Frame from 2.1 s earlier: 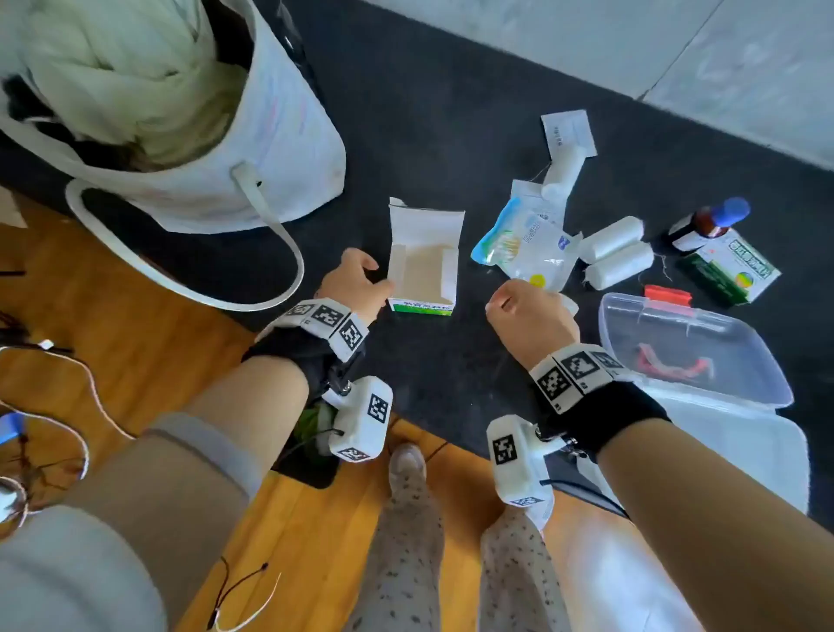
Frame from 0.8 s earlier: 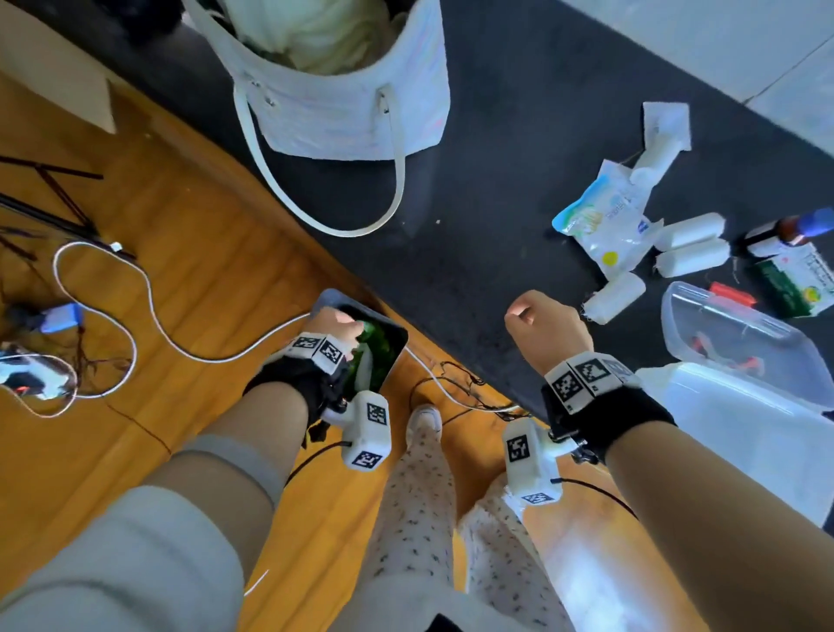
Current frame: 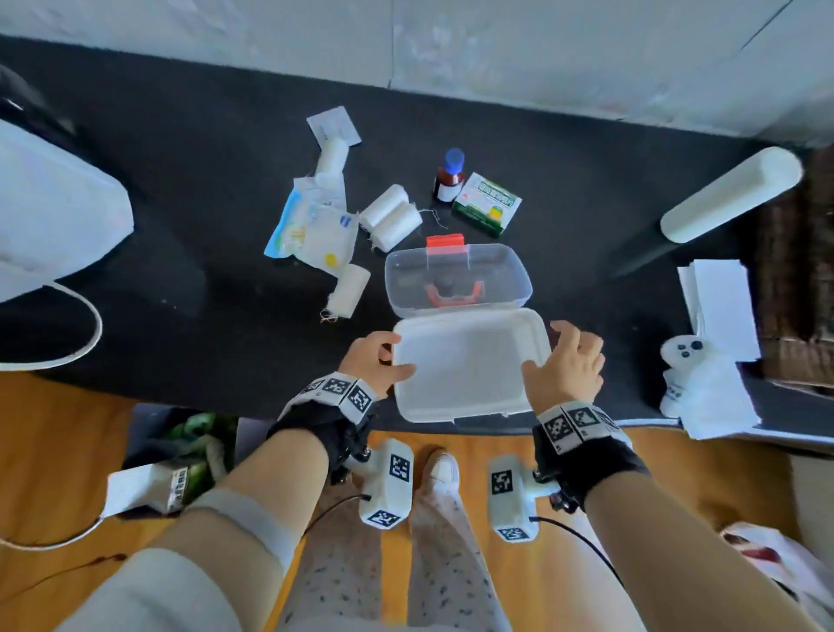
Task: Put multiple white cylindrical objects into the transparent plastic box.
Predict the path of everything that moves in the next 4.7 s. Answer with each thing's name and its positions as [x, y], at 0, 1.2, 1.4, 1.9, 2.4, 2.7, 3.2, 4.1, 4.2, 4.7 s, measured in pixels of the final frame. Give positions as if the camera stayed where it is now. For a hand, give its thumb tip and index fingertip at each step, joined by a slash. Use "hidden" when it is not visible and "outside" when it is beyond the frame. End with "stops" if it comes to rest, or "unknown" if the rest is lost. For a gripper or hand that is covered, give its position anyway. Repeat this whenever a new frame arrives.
white gauze roll: [347, 291] [348, 286] [341, 285] [314, 286] [399, 275] [441, 318] [442, 312] [430, 320] stops
white gauze roll: [396, 227] [396, 227] [396, 227] [384, 227] [437, 253] [486, 316] [473, 327] [456, 323] stops
transparent plastic box with red latch: [465, 332] [483, 314] stops
left hand: [412, 368]/[400, 342] [355, 300]/[335, 284] [345, 298]/[326, 283] [310, 294]/[307, 275] [402, 277]/[406, 251] [456, 330]/[444, 298] [454, 329]/[445, 301] [437, 335]/[411, 296] [433, 335]/[414, 299] [418, 307]/[399, 278]
right hand: [533, 367]/[549, 330] [372, 295]/[364, 269] [370, 262]/[367, 237] [364, 250]/[360, 244] [437, 281]/[453, 250] [487, 324]/[490, 304] [466, 341]/[468, 311] [450, 339]/[461, 317] [448, 337]/[459, 316] [464, 308]/[475, 305]

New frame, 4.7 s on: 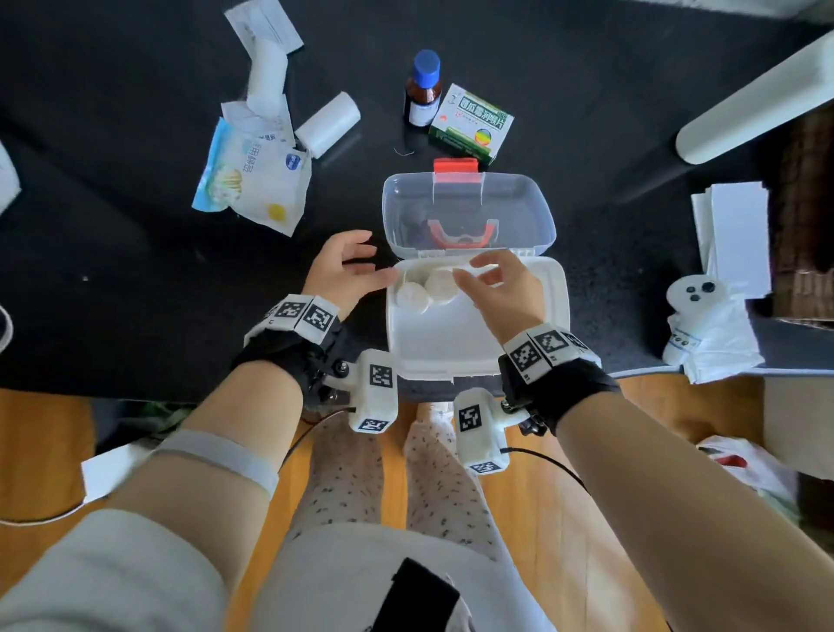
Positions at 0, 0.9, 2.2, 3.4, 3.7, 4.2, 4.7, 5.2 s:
white gauze roll: [328, 124] [326, 123] [480, 263] [439, 315] [439, 309] stops
white gauze roll: [266, 78] [267, 75] [410, 248] [405, 310] [406, 306] stops
left hand: [398, 273]/[371, 235] [261, 65]/[261, 48] [416, 248]/[409, 209] [414, 311]/[365, 252] [404, 308]/[393, 307] [401, 311]/[395, 311] [418, 321]/[396, 304] [425, 313]/[374, 274]
right hand: [453, 270]/[466, 265] [317, 115]/[344, 81] [469, 240]/[484, 237] [434, 328]/[451, 291] [435, 325]/[451, 286] [437, 324]/[444, 272] [439, 323]/[442, 273] [444, 302]/[470, 271]

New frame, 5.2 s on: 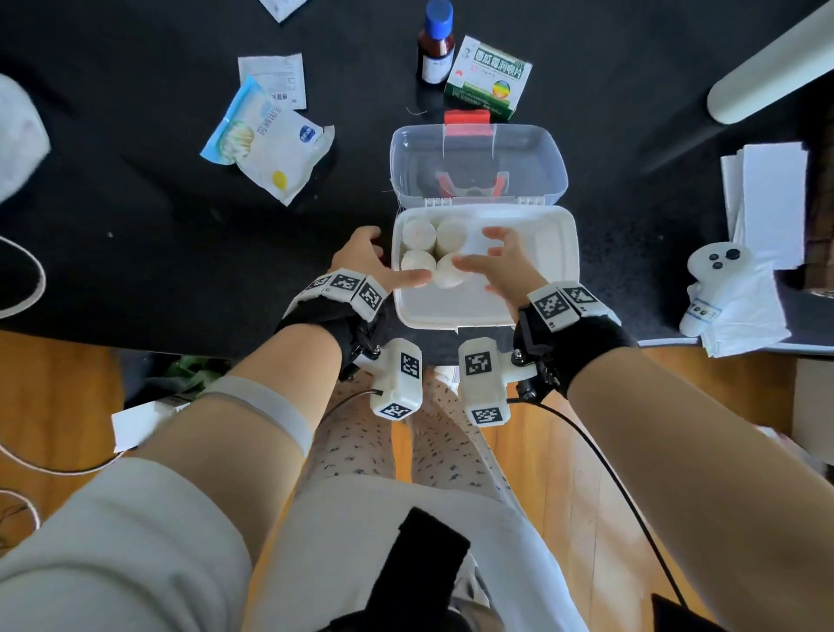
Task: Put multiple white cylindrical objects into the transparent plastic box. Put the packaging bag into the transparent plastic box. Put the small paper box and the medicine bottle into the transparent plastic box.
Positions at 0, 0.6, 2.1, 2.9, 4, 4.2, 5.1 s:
white and blue packaging bag: [268, 141] [275, 145] [462, 266] [460, 277] [446, 293] [449, 295] hidden
left hand: [430, 271]/[382, 233] [228, 141]/[209, 122] [396, 287]/[392, 276] [401, 284]/[394, 280] [401, 285]/[394, 276] [402, 285]/[398, 273] [271, 194]/[260, 185]
right hand: [449, 260]/[478, 232] [295, 179]/[338, 168] [482, 276]/[484, 248] [482, 281]/[467, 256] [459, 301]/[457, 275] [468, 306]/[478, 262] [323, 171]/[315, 164]

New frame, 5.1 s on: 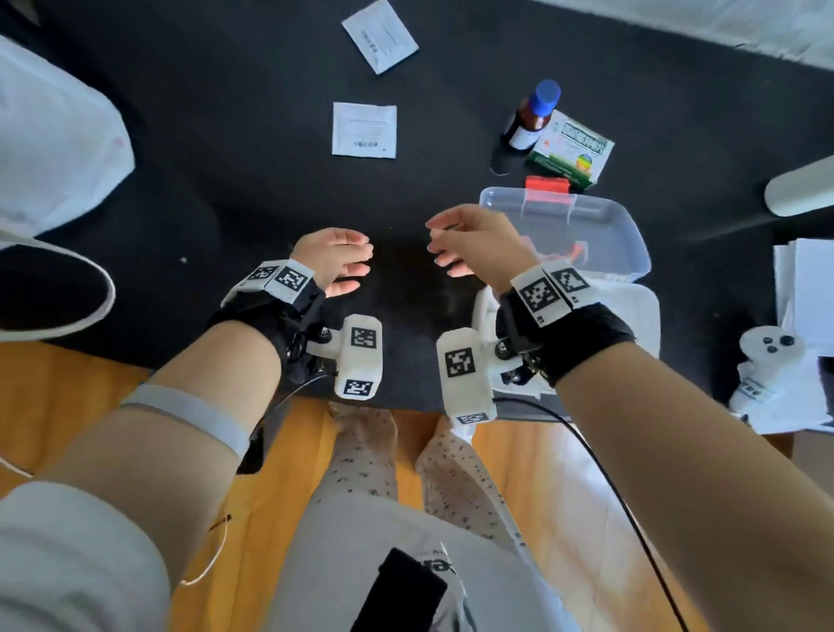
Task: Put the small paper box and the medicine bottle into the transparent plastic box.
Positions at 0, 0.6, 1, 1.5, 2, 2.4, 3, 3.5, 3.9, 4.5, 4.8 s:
green and white medicine sachet: [364, 130] [368, 134] [396, 148] [446, 136] [480, 116] [530, 173] [629, 224] [578, 232] [482, 194] [471, 202] [475, 207]
green and white medicine sachet: [379, 35] [379, 35] [379, 35] [380, 68] [401, 116] [455, 171] [583, 227] [594, 236] [500, 193] [486, 200] [489, 209]
brown medicine bottle with blue cap: [530, 117] [530, 117] [530, 117] [530, 117] [530, 117] [530, 117] [530, 117] [530, 117] [530, 117] [531, 147] [596, 154]
left hand: [376, 249]/[371, 241] [299, 97]/[297, 83] [347, 73]/[336, 62] [371, 78]/[363, 39] [390, 130]/[387, 109] [430, 199]/[446, 179] [584, 244]/[583, 206] [589, 233]/[595, 214] [491, 191]/[495, 178] [474, 198]/[475, 187] [479, 206]/[482, 194]
right hand: [437, 235]/[429, 228] [381, 126]/[403, 104] [394, 139]/[409, 125] [446, 138]/[454, 115] [482, 140]/[492, 112] [522, 212]/[546, 175] [646, 240]/[663, 212] [602, 238]/[628, 226] [563, 118]/[577, 99] [551, 137]/[558, 124] [626, 133]/[634, 129]

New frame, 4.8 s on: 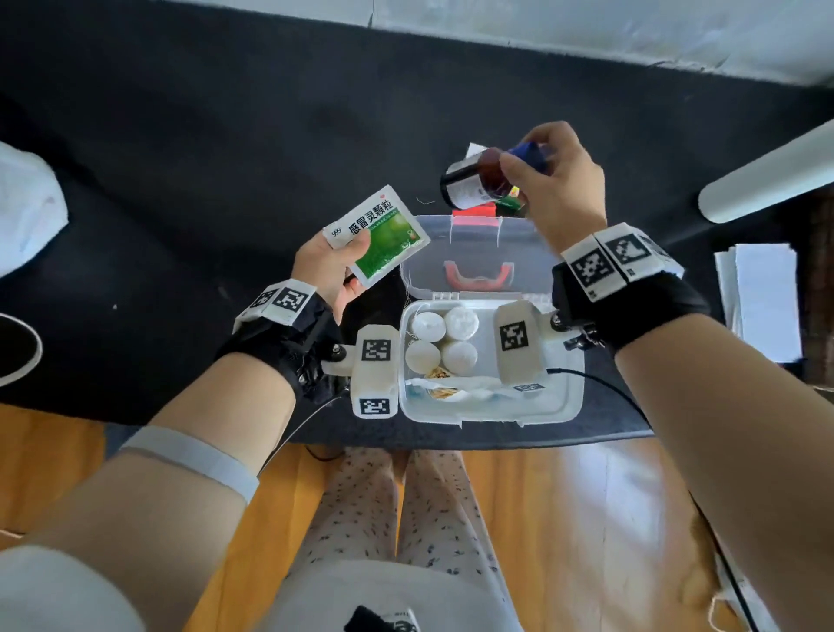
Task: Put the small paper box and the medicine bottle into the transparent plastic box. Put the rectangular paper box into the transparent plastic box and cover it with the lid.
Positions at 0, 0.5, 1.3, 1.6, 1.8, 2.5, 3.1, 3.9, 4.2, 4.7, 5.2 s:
green and white medicine sachet: [377, 236] [430, 289] [438, 317] [435, 313] [437, 316] [517, 321] [576, 367] [530, 402] [524, 407] [522, 395] [522, 395]
green and white medicine sachet: [378, 237] [431, 290] [439, 317] [437, 314] [438, 316] [516, 322] [575, 361] [529, 396] [522, 404] [522, 391] [522, 391]
brown medicine bottle with blue cap: [487, 176] [538, 332] [501, 338] [494, 330] stops
rectangular green and white medicine box: [506, 198] [506, 198] [506, 198] [506, 198] [506, 198] [506, 198] [506, 198] [506, 198] [506, 198] [506, 198] [493, 174]
left hand: [372, 234]/[372, 223] [422, 289]/[422, 277] [436, 315]/[432, 301] [426, 310]/[428, 302] [428, 310]/[430, 302] [504, 316]/[515, 294] [483, 413]/[491, 372] [479, 365]/[477, 353] [481, 363]/[477, 348] [471, 261]/[479, 268] [420, 284]/[418, 272]
right hand: [499, 154]/[511, 150] [550, 312]/[580, 319] [490, 326]/[500, 321] [488, 319]/[489, 315] [495, 325]/[491, 306] [523, 319]/[525, 287] [582, 361]/[583, 337] [546, 393]/[535, 380] [555, 390]/[531, 391] [560, 296]/[547, 282] [510, 192]/[530, 172]

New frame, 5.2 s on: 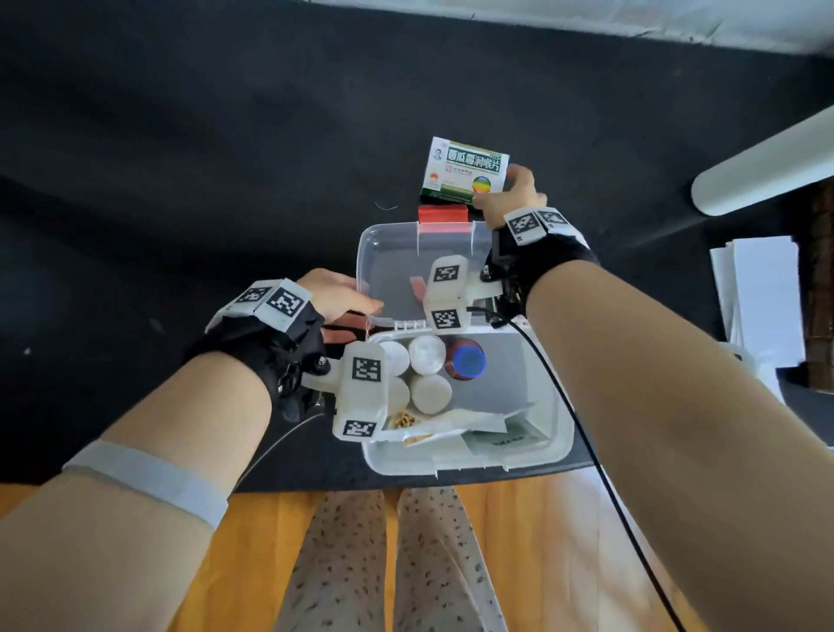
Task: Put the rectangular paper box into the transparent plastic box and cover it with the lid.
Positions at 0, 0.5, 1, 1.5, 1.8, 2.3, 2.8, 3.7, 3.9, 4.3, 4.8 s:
rectangular green and white medicine box: [464, 173] [461, 173] [522, 189] [523, 373] [521, 376] [494, 378] [486, 311] stops
transparent plastic box with red latch: [459, 345] [459, 345] [459, 345] [459, 345] [459, 345] [459, 345] [459, 345] [460, 237] [464, 242] [461, 301] [456, 299]
left hand: [383, 311]/[380, 296] [382, 302]/[379, 298] [384, 329]/[375, 313] [373, 363]/[385, 335] [372, 363]/[385, 334] [371, 359]/[380, 331] [372, 358]/[387, 329] [352, 277]/[337, 177] [345, 254]/[348, 163] [335, 260]/[356, 248] [375, 334]/[349, 281]
right hand: [483, 194]/[506, 169] [467, 191]/[500, 158] [539, 226]/[568, 198] [556, 400]/[577, 378] [555, 396]/[558, 363] [519, 392]/[518, 372] [529, 380]/[532, 373] [608, 179]/[565, 181] [646, 189]/[576, 187] [629, 285]/[579, 267] [531, 339]/[564, 290]

